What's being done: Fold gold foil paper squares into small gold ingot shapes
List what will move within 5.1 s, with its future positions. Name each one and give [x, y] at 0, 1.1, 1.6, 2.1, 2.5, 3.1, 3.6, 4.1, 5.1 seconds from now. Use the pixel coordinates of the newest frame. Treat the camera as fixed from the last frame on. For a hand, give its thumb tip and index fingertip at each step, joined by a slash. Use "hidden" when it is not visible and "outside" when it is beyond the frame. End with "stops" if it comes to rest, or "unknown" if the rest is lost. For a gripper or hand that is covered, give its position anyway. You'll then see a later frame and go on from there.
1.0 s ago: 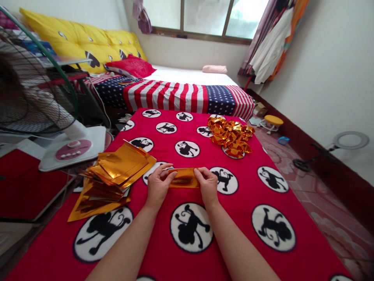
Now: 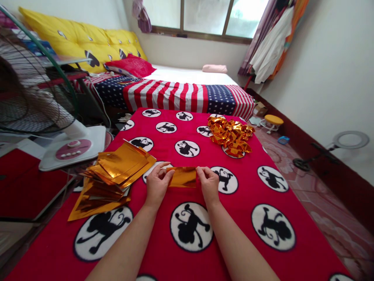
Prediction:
left hand: [174, 170]/[170, 164] [175, 171]/[171, 164] [175, 171]/[172, 163] [174, 173]/[173, 163] [174, 173]/[177, 170] [180, 183]/[182, 177] [175, 176]/[175, 168] [178, 184]/[183, 176] [177, 189]/[183, 177]
right hand: [198, 168]/[197, 174] [197, 170]/[197, 173] [196, 169]/[195, 174] [195, 172]/[194, 176] [195, 173]/[195, 176] [196, 172]/[195, 175] [150, 188]/[168, 165] [167, 196]/[181, 172] [185, 190]/[201, 171]

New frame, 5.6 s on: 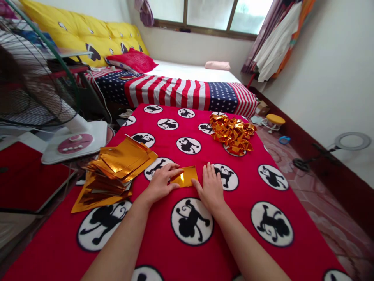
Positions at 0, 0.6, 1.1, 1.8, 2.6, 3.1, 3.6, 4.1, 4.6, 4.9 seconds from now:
gold foil paper square: [185, 177] [185, 175] [183, 169] [187, 164] [185, 162] [186, 161] [186, 173] [186, 179] [190, 171] [186, 169]
left hand: [179, 186]/[184, 171] [180, 183]/[177, 157] [180, 174]/[179, 173] [185, 175]/[183, 170] [181, 171]/[179, 171] [176, 165]/[179, 173] [181, 172]/[182, 174] [179, 169]/[178, 179] [181, 173]/[181, 166] [175, 172]/[178, 172]
right hand: [193, 179]/[204, 166] [194, 169]/[202, 157] [193, 168]/[200, 156] [187, 171]/[188, 172] [188, 171]/[189, 175] [193, 168]/[192, 174] [197, 168]/[196, 169] [196, 168]/[196, 172] [197, 171]/[199, 170] [198, 170]/[198, 165]

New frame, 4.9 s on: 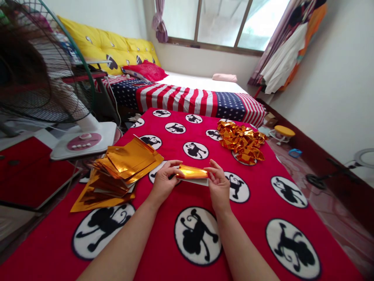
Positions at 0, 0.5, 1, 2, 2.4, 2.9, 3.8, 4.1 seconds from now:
left hand: [181, 176]/[184, 177] [171, 175]/[183, 168] [176, 172]/[188, 169] [179, 173]/[185, 172] [183, 183]/[189, 181] [186, 173]/[183, 174] [182, 179]/[183, 180] [183, 173]/[181, 179]
right hand: [206, 176]/[206, 170] [203, 175]/[202, 174] [216, 169]/[216, 168] [205, 178]/[199, 173] [206, 186]/[198, 184] [202, 175]/[204, 178] [202, 182]/[201, 184] [203, 179]/[207, 183]

